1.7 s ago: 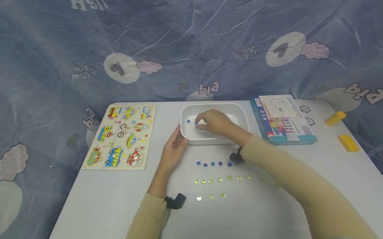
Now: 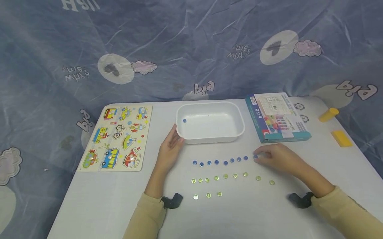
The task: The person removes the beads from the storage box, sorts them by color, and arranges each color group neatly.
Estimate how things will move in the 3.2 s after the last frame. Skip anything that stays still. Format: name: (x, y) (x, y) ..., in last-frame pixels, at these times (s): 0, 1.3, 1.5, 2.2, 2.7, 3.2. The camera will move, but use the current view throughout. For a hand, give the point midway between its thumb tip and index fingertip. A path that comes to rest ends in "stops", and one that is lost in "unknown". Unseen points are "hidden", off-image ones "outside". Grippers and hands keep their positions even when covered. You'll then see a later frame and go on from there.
blue bead: (184, 121) (184, 121) (184, 121) (185, 122) (187, 124) (225, 130)
right hand: (259, 159) (194, 121) (190, 121) (188, 124) (191, 125) (228, 133)

